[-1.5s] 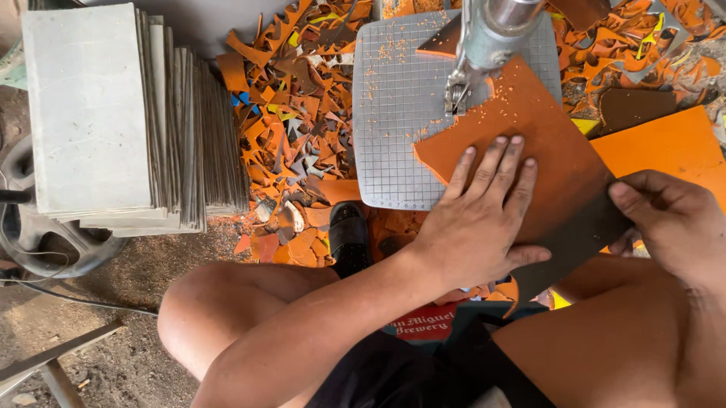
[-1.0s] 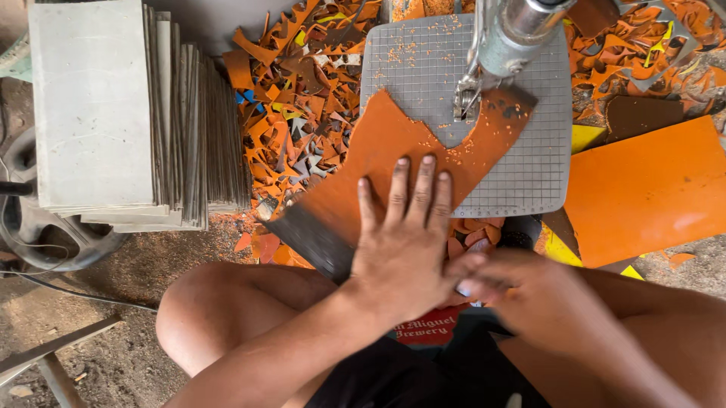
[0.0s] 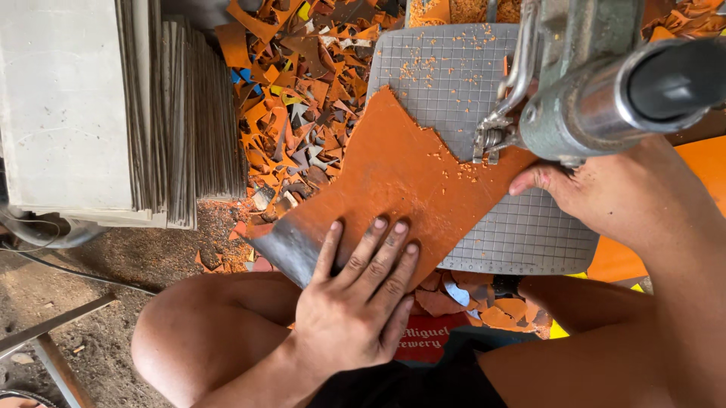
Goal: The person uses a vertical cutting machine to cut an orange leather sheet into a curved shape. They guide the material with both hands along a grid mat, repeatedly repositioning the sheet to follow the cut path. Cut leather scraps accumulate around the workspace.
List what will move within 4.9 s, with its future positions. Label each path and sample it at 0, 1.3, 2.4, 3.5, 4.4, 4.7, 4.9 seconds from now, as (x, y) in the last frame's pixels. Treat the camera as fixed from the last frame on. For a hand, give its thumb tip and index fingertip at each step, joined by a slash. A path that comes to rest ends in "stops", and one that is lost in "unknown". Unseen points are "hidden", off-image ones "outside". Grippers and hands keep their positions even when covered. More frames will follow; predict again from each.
large orange leather sheet with dark edge: (380, 187) (383, 148) (432, 59) (508, 44) (506, 43) (514, 34) (517, 26)
left hand: (404, 299)/(410, 245) (377, 256)/(395, 208) (353, 128)/(358, 52) (453, 138)/(466, 76) (457, 106)/(478, 50) (453, 99)/(485, 44) (461, 90)/(494, 37)
right hand: (527, 185)/(530, 165) (527, 163)/(533, 153) (502, 182)/(540, 151) (532, 256)/(521, 223) (522, 232)/(520, 196) (518, 230)/(517, 191) (512, 226)/(517, 190)

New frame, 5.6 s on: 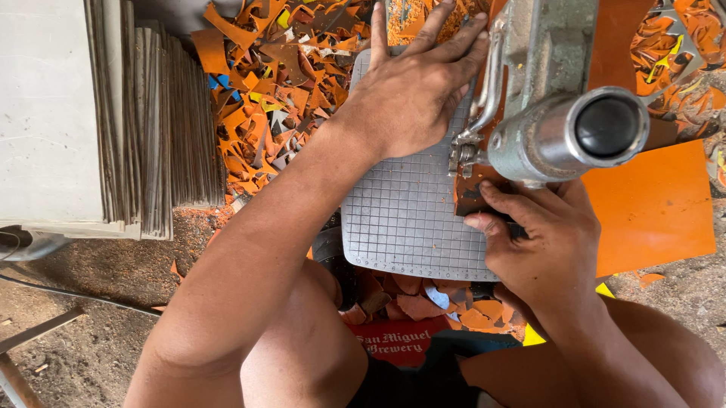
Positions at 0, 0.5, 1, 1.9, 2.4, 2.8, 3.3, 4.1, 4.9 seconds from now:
large orange leather sheet with dark edge: (613, 45) (619, 39) (623, 40) (622, 34) (470, 15) (468, 12) (473, 4) (384, 21) (363, 53)
left hand: (455, 88)/(483, 41) (461, 80)/(489, 40) (467, 74)/(490, 57) (454, 69)/(501, 37) (381, 85)/(420, 48) (437, 114)/(452, 42) (464, 109)/(495, 28) (378, 140)/(388, 60) (455, 201)/(424, 128)
right hand: (478, 218)/(484, 185) (477, 206)/(485, 174) (477, 200)/(487, 166) (485, 192)/(502, 169) (491, 221)/(508, 181) (491, 213)/(510, 157) (504, 218)/(503, 162) (498, 222)/(508, 164) (516, 196)/(525, 200)

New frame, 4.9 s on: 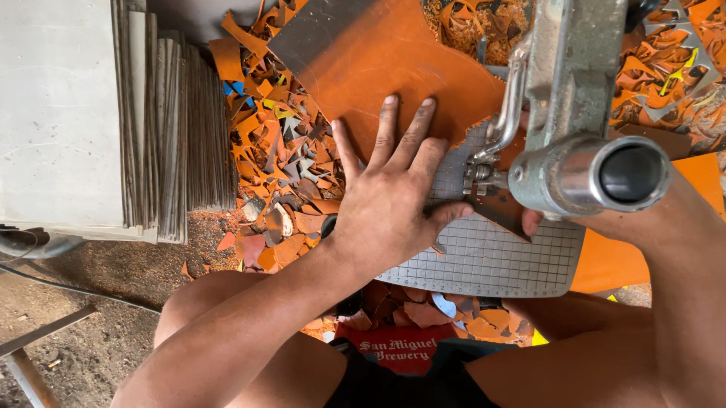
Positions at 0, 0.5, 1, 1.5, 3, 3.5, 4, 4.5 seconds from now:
large orange leather sheet with dark edge: (380, 68) (389, 68) (389, 76) (367, 108) (345, 189) (342, 186) (340, 179) (338, 188)
left hand: (468, 215)/(439, 143) (467, 205)/(442, 144) (470, 222)/(435, 145) (529, 252)/(425, 138) (446, 301)/(439, 239) (450, 296)/(439, 234) (449, 285)/(438, 222) (459, 298)/(430, 229)
right hand: (528, 210)/(537, 214) (522, 210)/(529, 201) (524, 209)/(525, 186) (523, 203)/(518, 170) (507, 205)/(526, 162) (508, 205)/(530, 160) (514, 194)/(518, 184) (491, 213)/(516, 182)

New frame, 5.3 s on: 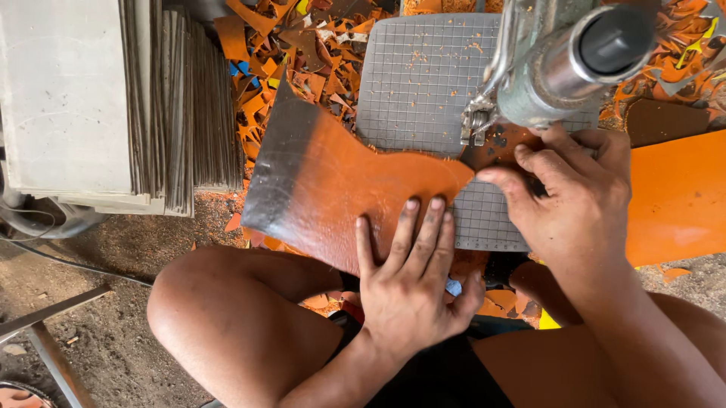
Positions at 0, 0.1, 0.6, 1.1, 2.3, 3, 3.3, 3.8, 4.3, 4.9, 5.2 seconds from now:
large orange leather sheet with dark edge: (346, 187) (346, 184) (341, 217) (346, 214) (350, 216) (348, 210) (346, 202) (345, 194) (346, 182) (343, 209) (370, 185)
small curved orange leather piece with dark spots: (513, 145) (513, 146) (506, 152) (503, 158) (505, 152) (505, 151) (507, 152) (525, 170) (532, 156) (546, 202) (514, 313)
left hand: (471, 273)/(443, 216) (470, 270)/(443, 213) (481, 285)/(440, 222) (483, 281)/(447, 218) (497, 272)/(450, 207) (500, 262)/(456, 199) (502, 259)/(458, 196) (504, 253)/(463, 189) (498, 244)/(459, 181) (462, 298)/(454, 239) (418, 301)/(454, 286)
right hand: (489, 175)/(522, 157) (499, 173)/(522, 154) (493, 180)/(513, 163) (506, 175)/(514, 156) (495, 171)/(514, 159) (498, 163)/(519, 159) (496, 158)/(511, 148) (502, 154)/(511, 145) (506, 141)/(517, 137) (533, 232)/(569, 230) (521, 295)/(548, 252)

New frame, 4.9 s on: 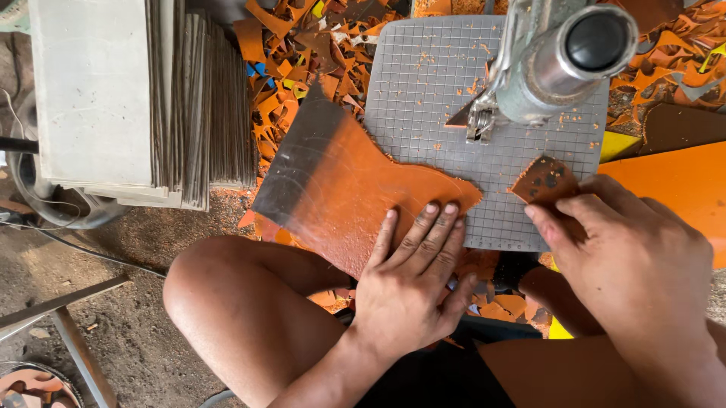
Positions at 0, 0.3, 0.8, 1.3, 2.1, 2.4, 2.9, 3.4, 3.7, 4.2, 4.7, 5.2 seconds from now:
large orange leather sheet with dark edge: (357, 190) (382, 167) (389, 185) (313, 177) (402, 236) (461, 228) (545, 229) (568, 197) stops
small curved orange leather piece with dark spots: (547, 187) (514, 291) hidden hidden hidden hidden hidden hidden hidden hidden hidden hidden
dark triangular leather offcut: (461, 117) (461, 117) (461, 117) (461, 117) (461, 117) (461, 117) (461, 117) (461, 117) (461, 117) (461, 117) (470, 101) (474, 91)
thin orange leather strip: hidden hidden hidden hidden hidden hidden (443, 163) (454, 141) (454, 138) (455, 131) (457, 119) (461, 111)
left hand: (465, 274)/(459, 219) (424, 275)/(457, 260) (312, 152)/(280, 120) (248, 231)/(253, 227) (512, 311)/(526, 322) (480, 360)/(483, 336) (411, 166)/(427, 154) (427, 160)/(445, 144) (427, 160)/(442, 144) (436, 152)/(439, 143) (438, 140)/(441, 127) (440, 129)/(443, 114)
right hand: (534, 214)/(569, 213) (521, 273)/(548, 235) (484, 249)/(490, 217) (484, 245)/(485, 201) (432, 279)/(438, 215) (511, 262)/(509, 202) (520, 307)/(540, 189) (562, 296)/(547, 193) (561, 283)/(554, 199) (563, 269)/(555, 189) (561, 263)/(562, 186) (561, 255)/(563, 179)

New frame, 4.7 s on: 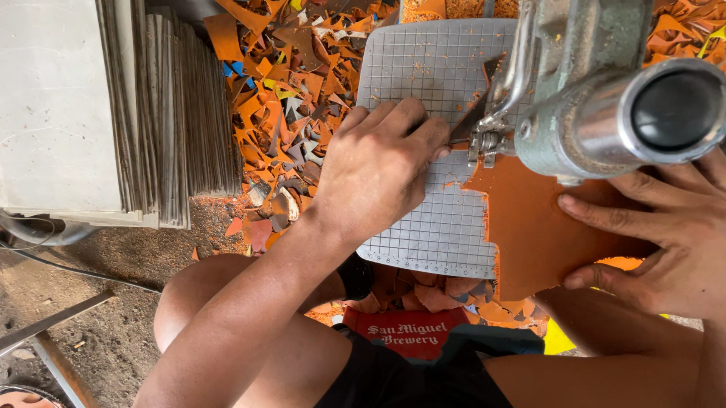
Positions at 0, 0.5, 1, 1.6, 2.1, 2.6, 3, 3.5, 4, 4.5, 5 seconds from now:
large orange leather sheet with dark edge: (579, 210) (577, 214) (574, 208) (567, 210) (544, 231) (528, 247) (492, 249) (461, 237) (458, 215) (452, 197) (447, 173)
dark triangular leather offcut: (472, 117) (476, 106) (478, 82) (483, 70) (493, 47) (493, 47) (493, 47) hidden hidden hidden hidden
thin orange leather strip: (459, 145) (464, 134) (465, 119) (476, 108) (464, 79) (464, 79) hidden hidden hidden hidden hidden
left hand: (435, 155)/(438, 141) (437, 142)/(440, 126) (441, 130)/(448, 108) (455, 104)/(449, 82) (469, 290)/(458, 231) (425, 261)/(437, 214) (397, 238)/(415, 196) (380, 199)/(405, 151) (506, 350)/(457, 244) (465, 294)/(445, 218) (437, 271)/(435, 195)
right hand: (571, 284)/(572, 202) (569, 271)/(571, 192) (568, 257)/(577, 197) (538, 275)/(570, 183) (496, 286)/(552, 192) (554, 333)/(550, 237) (498, 305)/(525, 241) (463, 306)/(480, 249) (513, 272)/(511, 230) (515, 256)/(513, 218) (493, 246)/(499, 201)

